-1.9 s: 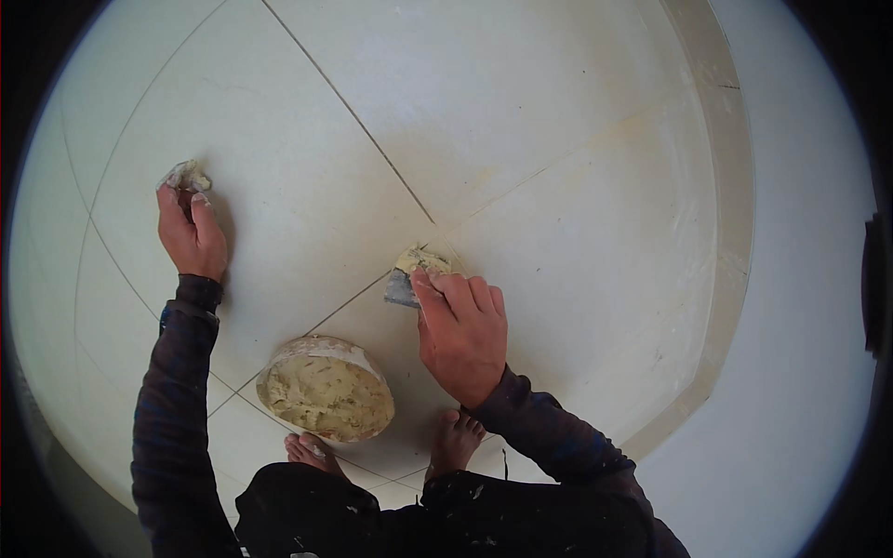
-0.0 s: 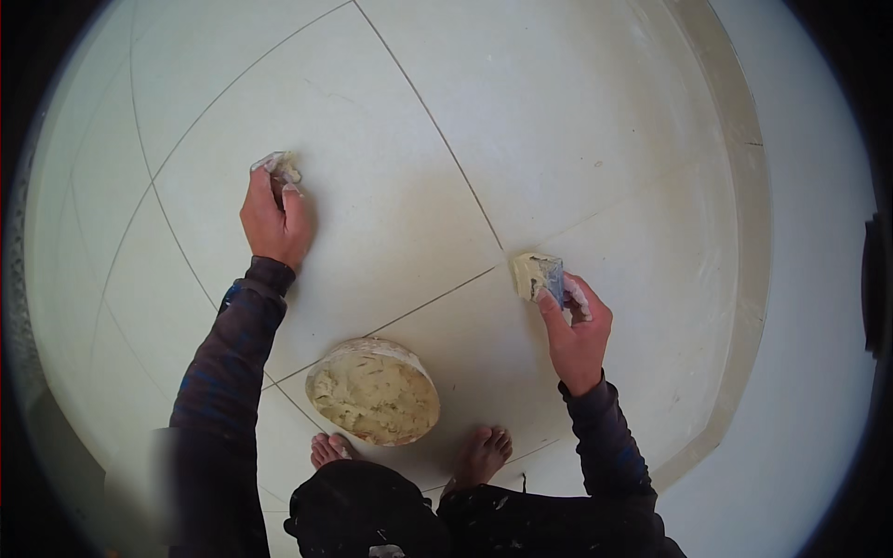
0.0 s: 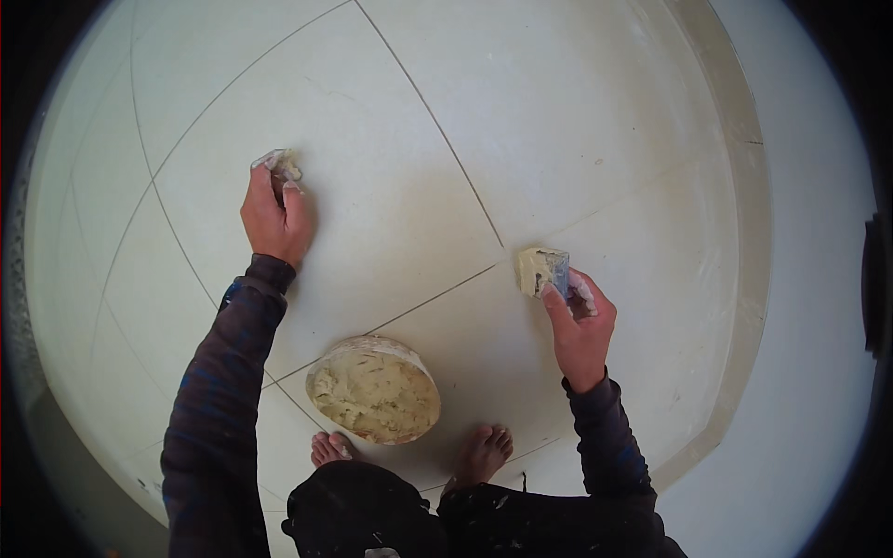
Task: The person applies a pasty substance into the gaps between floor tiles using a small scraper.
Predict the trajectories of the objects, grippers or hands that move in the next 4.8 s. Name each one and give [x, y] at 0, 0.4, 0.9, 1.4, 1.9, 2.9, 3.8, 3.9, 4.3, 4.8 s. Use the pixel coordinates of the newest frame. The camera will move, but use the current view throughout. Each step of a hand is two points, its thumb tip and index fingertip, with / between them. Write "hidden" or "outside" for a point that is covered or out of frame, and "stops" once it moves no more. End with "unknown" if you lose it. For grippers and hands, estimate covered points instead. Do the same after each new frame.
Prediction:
small blue scraper: [547, 272] [405, 286] [459, 384] [414, 424] [450, 443] [397, 434] [389, 19] [376, 9] [345, 2] [341, 16]
crumpled stained rag: [280, 166] [283, 154] [293, 306] [336, 393] [332, 392] [341, 398] [207, 280] [212, 286] [208, 296] [209, 298]
left hand: [281, 186]/[282, 157] [289, 174]/[286, 141] [303, 325]/[298, 299] [349, 404]/[340, 379] [342, 395]/[336, 384] [355, 399]/[350, 399] [221, 288]/[209, 273] [225, 293]/[214, 277] [223, 302]/[213, 285] [222, 305]/[215, 290]
right hand: [544, 296]/[547, 276] [425, 307]/[418, 280] [471, 399]/[465, 377] [427, 434]/[420, 421] [476, 455]/[461, 450] [403, 441]/[401, 429] [408, 21]/[388, 4] [394, 7]/outside outside [364, 2]/[335, 8]

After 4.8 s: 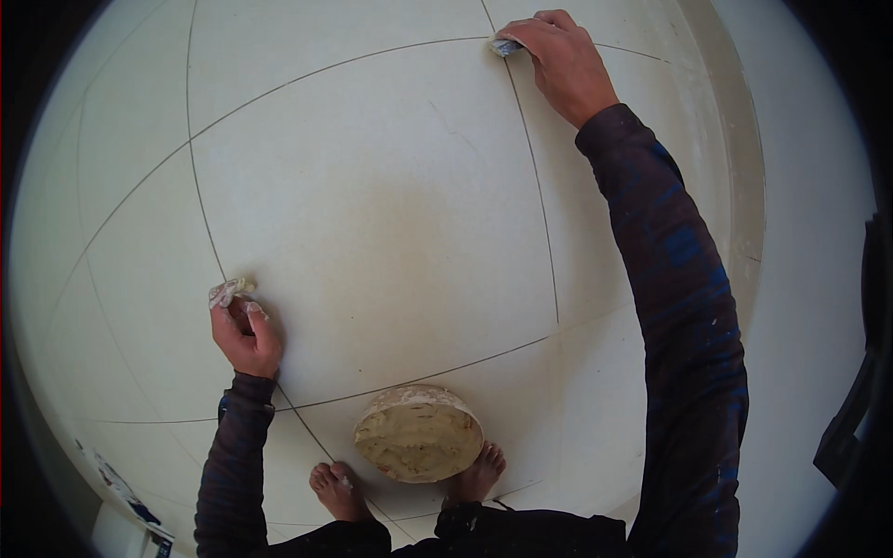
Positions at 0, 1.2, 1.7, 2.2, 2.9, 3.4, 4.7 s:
small blue scraper: [507, 45] [558, 93] [535, 130] [562, 294] [573, 173] [582, 228] [535, 313]
crumpled stained rag: [232, 292] [234, 290] [235, 293] [238, 286] [282, 343] stops
left hand: [246, 304]/[241, 284] [247, 302]/[242, 282] [249, 303]/[242, 286] [259, 303]/[242, 275] [302, 356]/[286, 338] stops
right hand: [536, 45]/[506, 32] [574, 111]/[560, 83] [566, 147]/[538, 120] [563, 312]/[561, 287] [585, 184]/[571, 163] [575, 247]/[574, 225] [545, 332]/[547, 316]

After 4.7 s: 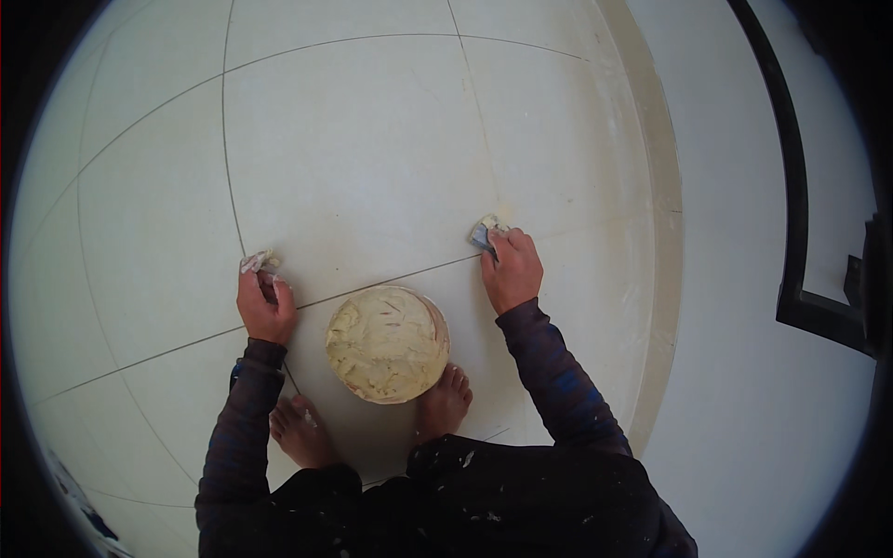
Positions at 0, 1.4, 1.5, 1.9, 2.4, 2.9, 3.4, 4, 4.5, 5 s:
small blue scraper: [486, 234] [490, 209] [523, 166] [505, 122] [433, 80] [441, 74] [465, 86] [507, 267] [501, 385] [454, 403]
round tub of grout paste: [388, 345] [388, 345] [388, 345] [388, 345] [388, 345] [388, 345] [389, 349] [388, 345] [383, 336] [369, 336]
crumpled stained rag: [260, 264] [258, 264] [263, 261] [262, 266] [257, 279] [249, 275] [316, 347] [295, 341] [299, 315] [290, 305]
left hand: [274, 279]/[266, 256] [271, 279]/[261, 258] [276, 277]/[268, 255] [273, 278]/[267, 258] [267, 286]/[259, 266] [267, 287]/[258, 269] [332, 373]/[324, 348] [313, 346]/[311, 333] [311, 329]/[316, 309] [305, 330]/[298, 305]
right hand: [495, 251]/[497, 235] [494, 216]/[497, 201] [521, 175]/[526, 162] [503, 137]/[508, 124] [440, 92]/[442, 84] [456, 84]/[450, 73] [485, 95]/[472, 83] [515, 282]/[508, 260] [500, 401]/[498, 381] [450, 418]/[451, 402]

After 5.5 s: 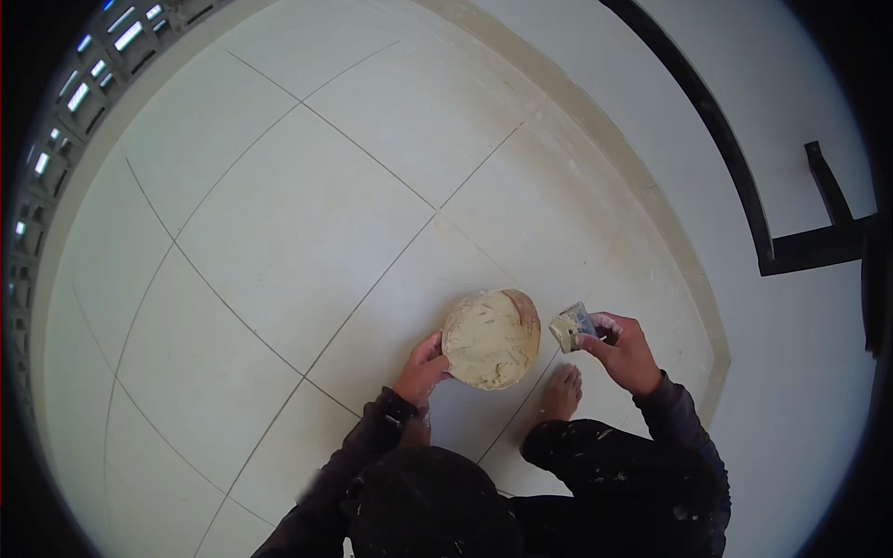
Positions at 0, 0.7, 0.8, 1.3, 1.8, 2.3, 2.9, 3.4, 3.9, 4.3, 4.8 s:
small blue scraper: [573, 326] [626, 368] [615, 375] [601, 185] [599, 199] [607, 221] [582, 239] [585, 240] [570, 241] [593, 222] [579, 222]
round tub of grout paste: [491, 339] [641, 329] [634, 340] [497, 327] [495, 325] [490, 323] [500, 313] [499, 316] [490, 319] [492, 315] [484, 318]
left hand: [455, 356]/[463, 331] [609, 392]/[573, 359] [604, 404]/[570, 375] [472, 394]/[446, 373] [477, 393]/[440, 377] [459, 398]/[439, 376] [468, 382]/[452, 366] [464, 381]/[447, 369] [460, 383]/[440, 371] [462, 378]/[442, 367] [455, 377]/[432, 371]
right hand: [581, 341]/[580, 328] [632, 365]/[622, 351] [623, 369]/[608, 359] [602, 189]/[601, 181] [604, 208]/[603, 197] [608, 228]/[609, 218] [590, 250]/[586, 236] [592, 248]/[591, 239] [577, 253]/[575, 241] [601, 232]/[598, 222] [585, 232]/[582, 221]

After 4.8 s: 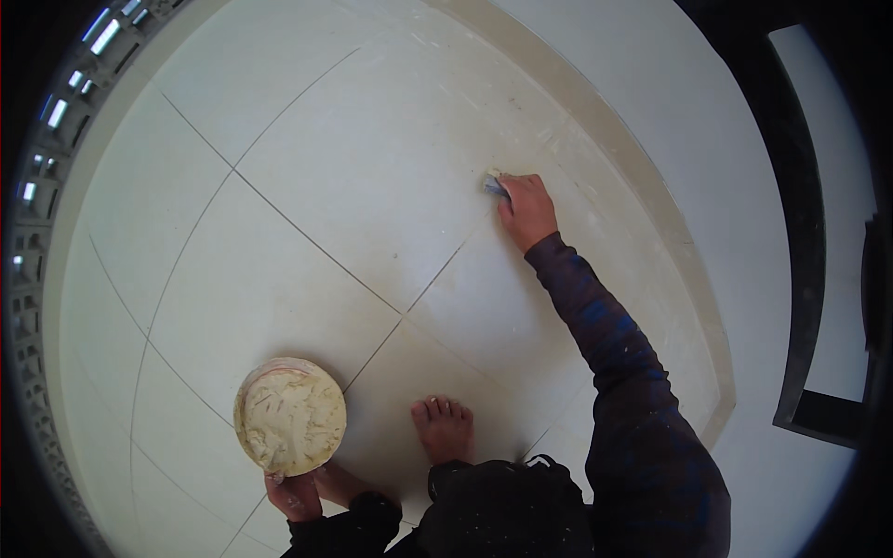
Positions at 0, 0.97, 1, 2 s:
small blue scraper: [495, 184] [537, 164] [534, 173] [560, 143]
right hand: [506, 202]/[502, 182] [551, 175]/[549, 159] [542, 190]/[539, 174] [572, 148]/[567, 134]

